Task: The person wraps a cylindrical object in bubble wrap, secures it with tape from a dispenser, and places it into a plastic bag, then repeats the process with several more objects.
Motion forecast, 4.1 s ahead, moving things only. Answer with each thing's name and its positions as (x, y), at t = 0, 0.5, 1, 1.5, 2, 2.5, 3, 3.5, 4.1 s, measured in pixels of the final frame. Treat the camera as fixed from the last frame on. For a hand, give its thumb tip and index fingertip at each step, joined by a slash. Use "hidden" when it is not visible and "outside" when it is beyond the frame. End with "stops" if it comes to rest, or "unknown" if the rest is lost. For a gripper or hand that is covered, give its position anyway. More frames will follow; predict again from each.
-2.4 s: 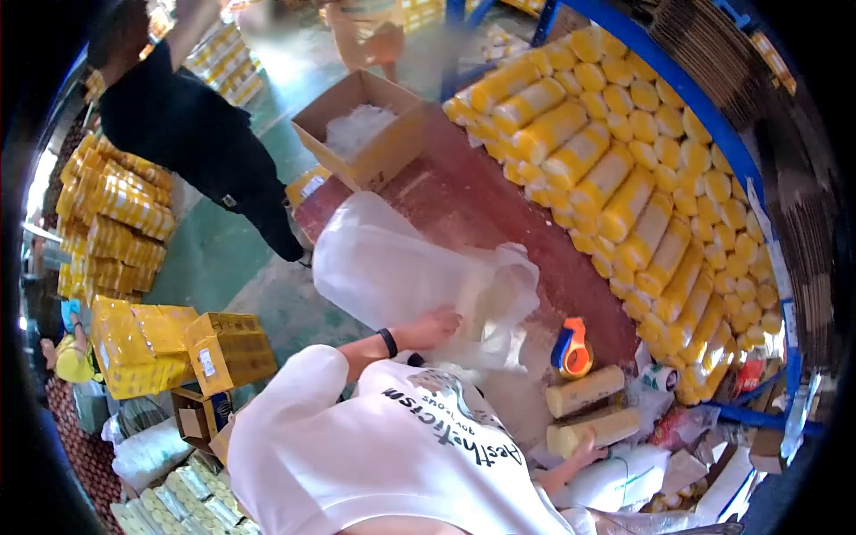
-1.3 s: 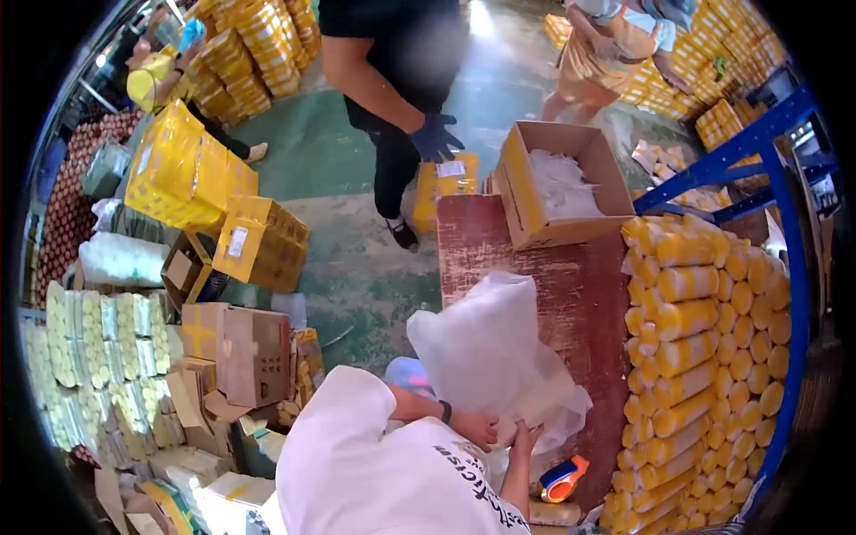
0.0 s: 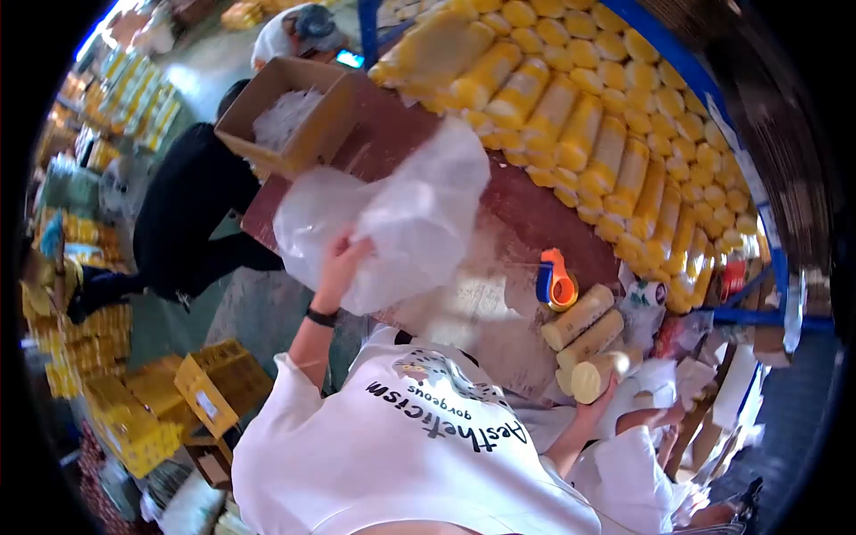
large translucent plastic bag: (391, 225) (516, 227) (594, 256) (622, 275) (557, 280) (426, 406) (318, 505) (210, 456) outside
left hand: (362, 242)/(367, 237) (414, 231)/(415, 222) (546, 306)/(552, 278) (490, 287)/(495, 236) (477, 285)/(486, 262) (397, 349)/(416, 339) (302, 452)/(295, 450) (262, 506)/(234, 495) (296, 504)/(288, 503)
right hand: (618, 377)/(610, 366) (602, 368)/(622, 376) (493, 325)/(513, 284) (572, 308)/(563, 295) (507, 311)/(498, 296) (523, 312)/(540, 266) (375, 424)/(358, 394) (228, 451)/(203, 426) (307, 512)/(282, 506)

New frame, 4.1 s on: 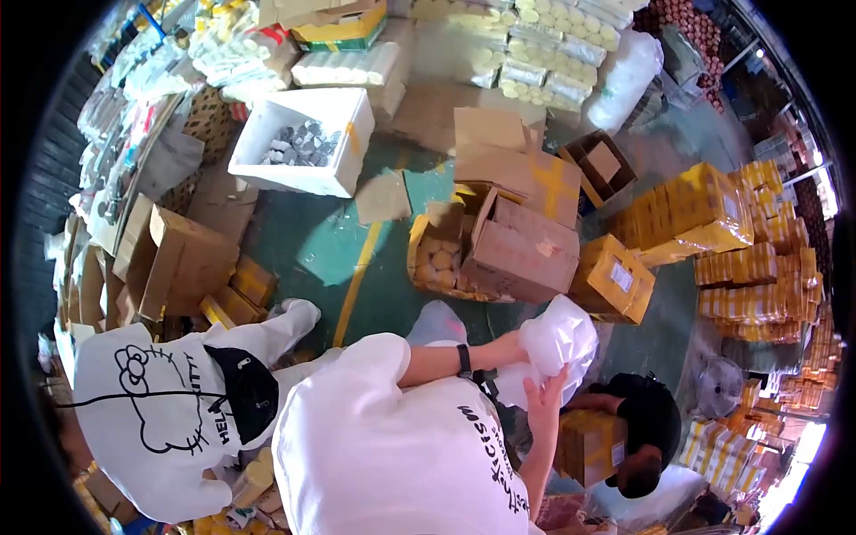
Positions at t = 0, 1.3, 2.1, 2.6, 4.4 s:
large translucent plastic bag: (555, 345) (493, 366) (478, 485) (445, 507) hidden
left hand: (539, 359)/(550, 336) (446, 335)/(460, 318) (464, 445)/(465, 445) (472, 426)/(480, 419) (477, 483)/(484, 481)
right hand: (528, 381)/(560, 360) (498, 449)/(504, 441) (447, 466)/(444, 467) (435, 492)/(435, 492) (314, 471)/(317, 466)

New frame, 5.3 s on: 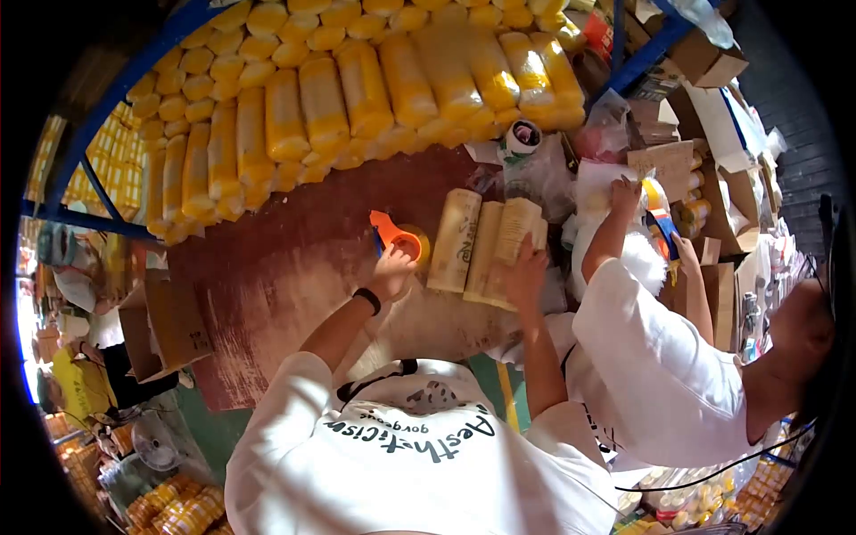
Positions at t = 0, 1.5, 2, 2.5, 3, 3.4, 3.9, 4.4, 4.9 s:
beige cylindrical roll: (518, 249) (466, 208) stops
orange and blue tape dispenser: (400, 239) (355, 243) stops
bubble wrap pouch: hidden (524, 287) (512, 290) (337, 369) (307, 320) (283, 363) (279, 363) (297, 368) (292, 362)
left hand: (407, 274)/(412, 265) (400, 301)/(399, 284) (370, 355)/(367, 344) (318, 368)/(334, 344) (271, 372)/(271, 364) (317, 400)/(306, 390) (285, 367)/(279, 347) (308, 375)/(307, 368) (255, 366)/(242, 359)
right hand: (499, 261)/(533, 238) (562, 262)/(576, 246) (513, 298)/(517, 288) (385, 361)/(365, 356) (423, 291)/(428, 276) (319, 356)/(321, 346) (304, 373)/(301, 366) (303, 372)/(305, 360) (321, 366)/(320, 359)

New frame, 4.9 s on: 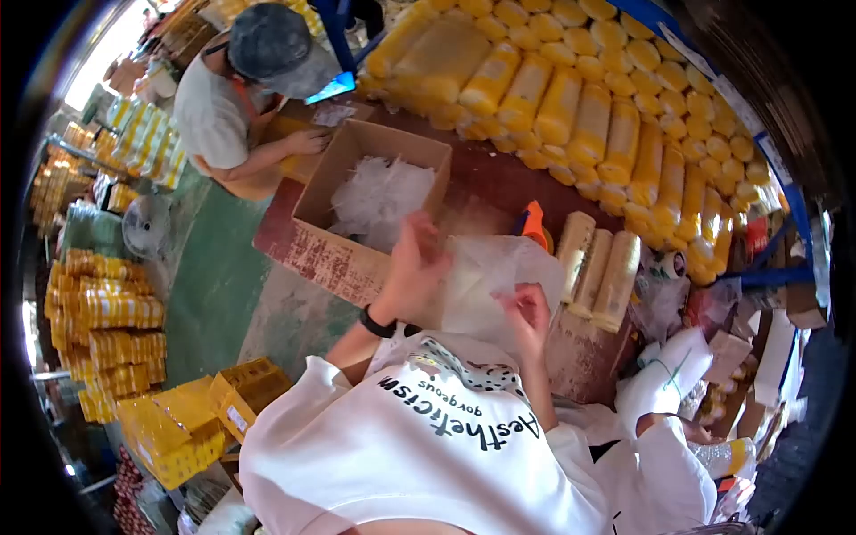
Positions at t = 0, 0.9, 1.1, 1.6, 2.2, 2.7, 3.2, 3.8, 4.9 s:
beige cylindrical roll: (574, 255) (572, 245) (568, 252) (542, 328) (546, 393) (534, 398) (532, 338) (531, 320) (508, 319)
bubble wrap pouch: (498, 284) (437, 272) (439, 316) (442, 274) (499, 283) (538, 315) (552, 278) (539, 266) (514, 330)
left hand: (444, 256)/(439, 240) (348, 285)/(343, 248) (352, 311)/(350, 279) (345, 262)/(332, 236) (505, 311)/(528, 298) (531, 369)/(576, 376) (526, 364)/(540, 365) (511, 355)/(510, 352) (465, 294)/(464, 305)
right hand: (503, 305)/(509, 299) (548, 267)/(578, 236) (543, 276)/(582, 249) (548, 350)/(543, 337) (582, 423)/(530, 396) (583, 400)/(534, 376) (567, 369)/(522, 354) (560, 351)/(531, 333) (561, 343)/(555, 360)

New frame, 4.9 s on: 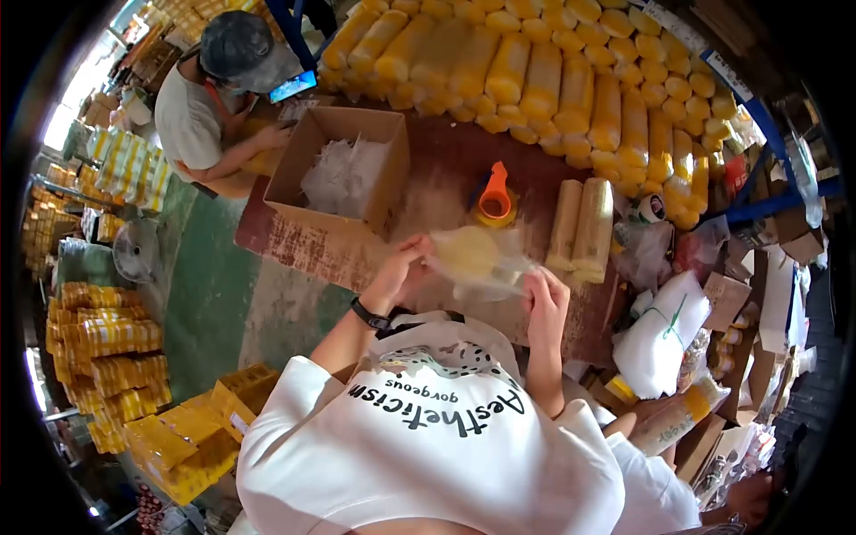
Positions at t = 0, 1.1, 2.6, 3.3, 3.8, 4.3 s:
beige cylindrical roll: (468, 255) (463, 267) (490, 264) (487, 266) (483, 270) (487, 278)
bubble wrap pouch: (475, 263) (463, 270) (490, 267) (487, 270) (483, 273) (489, 281)
left hand: (424, 239)/(424, 250) (417, 228)/(422, 227) (446, 267)/(456, 262) (440, 268)/(457, 261) (422, 271)/(434, 265) (458, 277)/(456, 271)
right hand: (526, 271)/(523, 290) (521, 254)/(522, 257) (533, 298)/(535, 296) (520, 305)/(524, 296) (533, 304)/(537, 304) (529, 299)/(529, 300)

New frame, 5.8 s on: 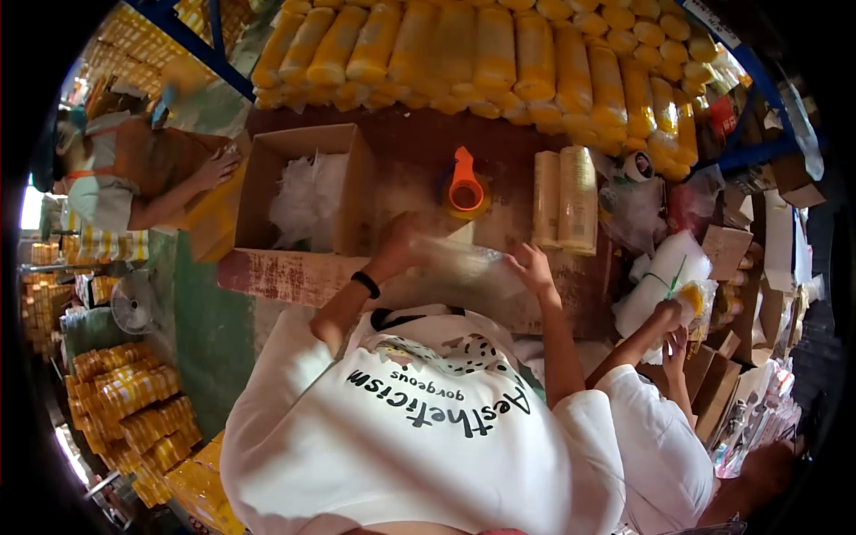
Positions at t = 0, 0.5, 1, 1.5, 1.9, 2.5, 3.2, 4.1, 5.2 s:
beige cylindrical roll: (461, 263) (397, 260) (480, 282) (484, 275) (524, 307) (463, 265) (459, 277) (477, 271) (445, 241)
bubble wrap pouch: (461, 263) (397, 260) (481, 283) (488, 278) (527, 307) (463, 265) (459, 277) (477, 271) (448, 232)
left hand: (429, 264)/(425, 215) (393, 278)/(392, 261) (430, 283)/(442, 277) (433, 285)/(441, 269) (533, 301)/(544, 282) (515, 296)/(530, 291) (419, 262)/(414, 245) (463, 260)/(456, 245) (423, 266)/(434, 244)
right hand: (502, 258)/(507, 250) (396, 263)/(398, 256) (530, 291)/(527, 289) (537, 296)/(543, 288) (549, 301)/(560, 283) (491, 285)/(493, 270) (500, 288)/(502, 284) (501, 260)/(512, 259) (443, 260)/(439, 267)

